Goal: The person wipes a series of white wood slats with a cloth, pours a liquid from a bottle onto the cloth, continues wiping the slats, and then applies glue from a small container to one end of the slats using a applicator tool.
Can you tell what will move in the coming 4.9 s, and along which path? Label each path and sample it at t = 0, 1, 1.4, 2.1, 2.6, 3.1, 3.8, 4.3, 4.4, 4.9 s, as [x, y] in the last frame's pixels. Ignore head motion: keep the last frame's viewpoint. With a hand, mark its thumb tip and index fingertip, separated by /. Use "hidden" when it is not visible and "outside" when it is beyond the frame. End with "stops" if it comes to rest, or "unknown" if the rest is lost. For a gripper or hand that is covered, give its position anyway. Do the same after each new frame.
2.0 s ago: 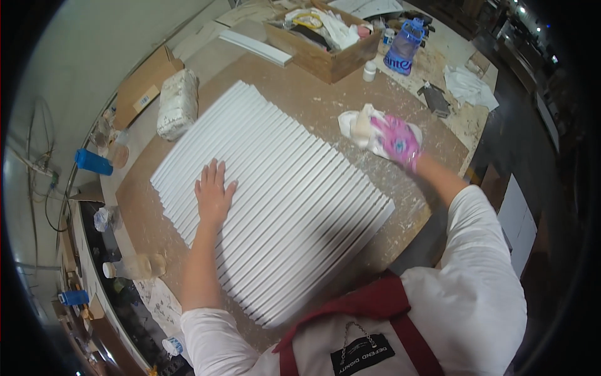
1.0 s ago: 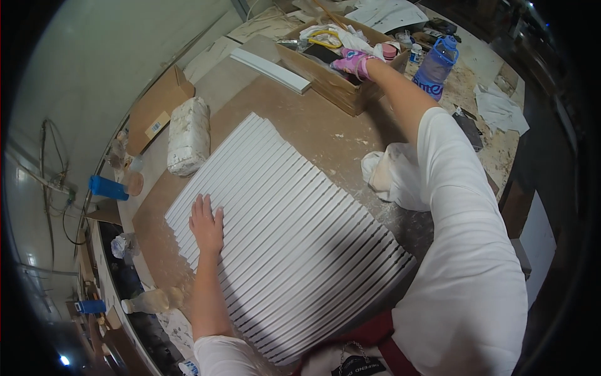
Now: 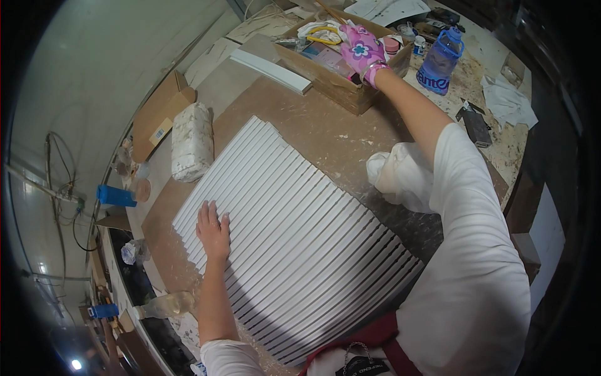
bunch of white wood slats: [293, 240] [293, 240] [300, 242] [295, 235] [308, 262] [309, 255] [300, 253] [294, 245] [291, 240] [277, 236]
left hand: [226, 217]/[213, 203] [199, 210]/[188, 201] [192, 207]/[182, 203] [194, 211]/[187, 210] [207, 251]/[197, 241] [349, 358]/[353, 350] [284, 327]/[288, 326] [209, 239]/[207, 242] [210, 218]/[204, 220] [226, 172]/[216, 166]
right hand: [343, 47]/[345, 32] [384, 160]/[371, 135] [262, 117]/[261, 107] [252, 110]/[253, 117] [266, 166]/[269, 157] [260, 177]/[260, 160] [306, 163]/[317, 146] [369, 281]/[380, 264] [362, 303]/[372, 288] [316, 319]/[311, 325]

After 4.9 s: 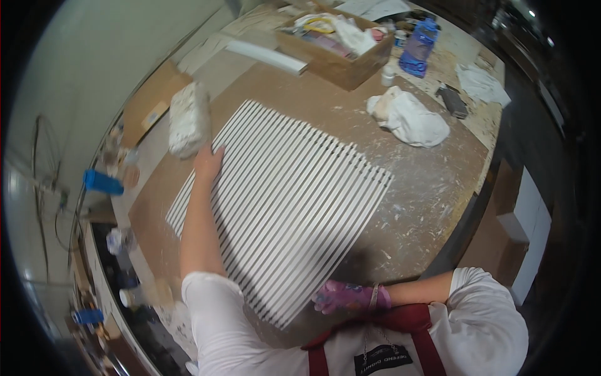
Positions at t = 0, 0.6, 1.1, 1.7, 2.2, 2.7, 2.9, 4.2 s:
left hand: [226, 145]/[215, 142] [273, 306]/[242, 289] [325, 282]/[314, 264] [314, 289]/[299, 268] [187, 185]/[177, 183] [170, 198]/[159, 194] [188, 225]/[177, 223] [213, 252]/[208, 254]
right hand: [324, 291]/[318, 300] [373, 131]/[362, 119] [233, 129]/[232, 114] [236, 134]/[238, 118] [238, 129]/[235, 110] [269, 96]/[268, 76] [289, 109]/[293, 101] [316, 126]/[320, 121]

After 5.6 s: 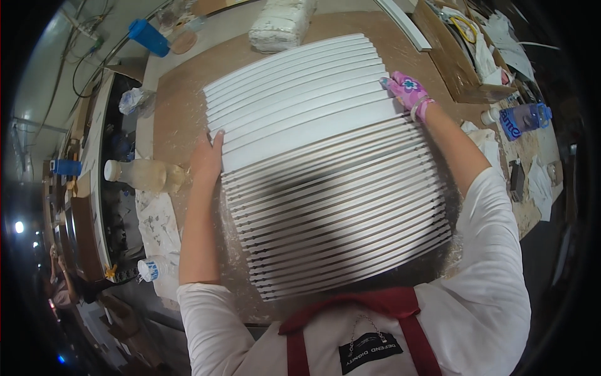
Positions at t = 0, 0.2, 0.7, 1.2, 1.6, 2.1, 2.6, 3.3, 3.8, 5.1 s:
bunch of white wood slats: [324, 164] [325, 165] [325, 168] [329, 163] [322, 164] [324, 166] [320, 169] [332, 175] [338, 188] [334, 200]
left hand: [221, 132]/[210, 133] [234, 105]/[217, 89] [258, 73]/[236, 61] [250, 67]/[230, 58] [243, 196]/[228, 172] [250, 189]/[237, 173] [242, 173]/[218, 152] [259, 240]/[239, 225] [242, 233]/[224, 219] [274, 284]/[250, 270]
right hand: [385, 82]/[393, 77] [358, 63]/[365, 39] [339, 55]/[339, 34] [344, 52]/[350, 28] [430, 136]/[430, 115] [413, 122]/[412, 110] [411, 118]/[415, 101] [428, 171]/[433, 157] [436, 168]/[437, 153] [441, 226]/[454, 205]

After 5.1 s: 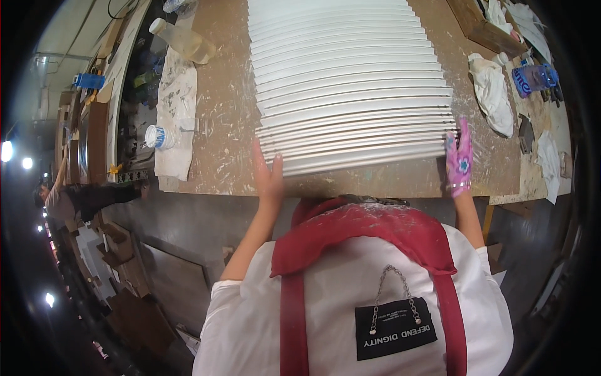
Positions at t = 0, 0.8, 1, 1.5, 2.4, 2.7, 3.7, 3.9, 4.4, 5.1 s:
white wiping cloth: [492, 94] [492, 94] [492, 94] [492, 94] [492, 94] [492, 94] [492, 94] [492, 94] [492, 94] [485, 61]
bunch of white wood slats: [347, 75] [357, 80] [351, 82] [353, 88] [351, 96] [350, 93] [346, 85] [354, 82] [342, 72] [349, 77]
left hand: [276, 156]/[255, 138] [264, 121]/[253, 112] [265, 128]/[253, 123] [250, 130]/[241, 123] [270, 184]/[253, 163] [267, 179]/[252, 163] [305, 152]/[287, 119] [312, 151]/[299, 115] [307, 55]/[293, 33] [329, 126]/[326, 76]
right hand: [449, 133]/[462, 118] [451, 96]/[455, 86] [441, 103]/[447, 98] [454, 106]/[460, 94] [455, 162]/[460, 145] [462, 158]/[464, 144] [401, 147]/[410, 116] [391, 149]/[400, 116] [369, 76]/[374, 49] [483, 72]/[491, 56]

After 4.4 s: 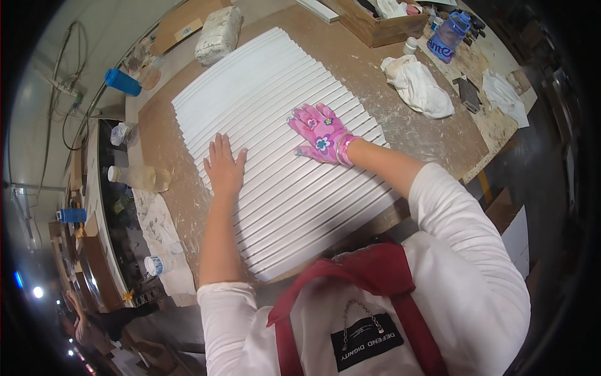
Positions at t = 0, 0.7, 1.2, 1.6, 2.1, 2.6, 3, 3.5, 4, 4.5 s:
white wiping cloth: [419, 86] [391, 67] [408, 91] [354, 136] [351, 113] [233, 208] [169, 214] [150, 228] [124, 231] [90, 222]
left hand: [243, 154]/[224, 139] [287, 209]/[264, 171] [316, 251]/[302, 207] [312, 249]/[300, 207] [285, 213]/[273, 185] [176, 215]/[187, 200] [138, 209]/[138, 188] [104, 207]/[99, 184] [73, 211]/[71, 196] [50, 212]/[57, 195]
right hand: [299, 148]/[294, 120] [394, 77]/[394, 56] [392, 80]/[392, 82] [377, 138]/[370, 128] [379, 126]/[359, 114] [257, 186]/[233, 163] [224, 236]/[196, 181] [205, 110]/[195, 107] [125, 152]/[130, 143] [37, 121]/[49, 103]

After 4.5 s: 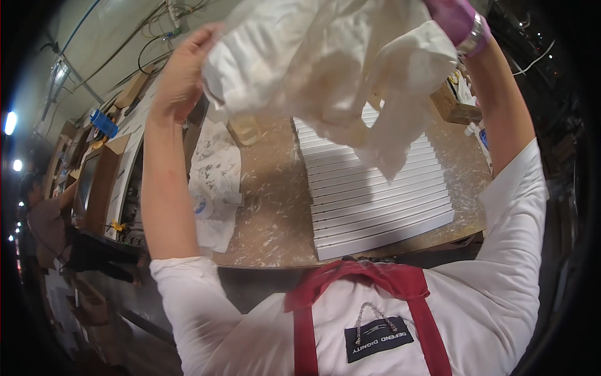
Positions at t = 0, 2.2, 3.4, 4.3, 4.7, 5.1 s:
white wiping cloth: [329, 70] [328, 119] [323, 147] [317, 145] [309, 142] [316, 152]
left hand: [226, 35]/[236, 37] [307, 81]/[315, 82] [287, 140]/[285, 144] [274, 157]/[278, 156] [263, 137]/[279, 131] [274, 134]/[277, 132]
right hand: outside [334, 145]/[322, 118] [325, 160]/[315, 154] [336, 134]/[332, 129] [344, 133]/[335, 130] [331, 158]/[318, 145]

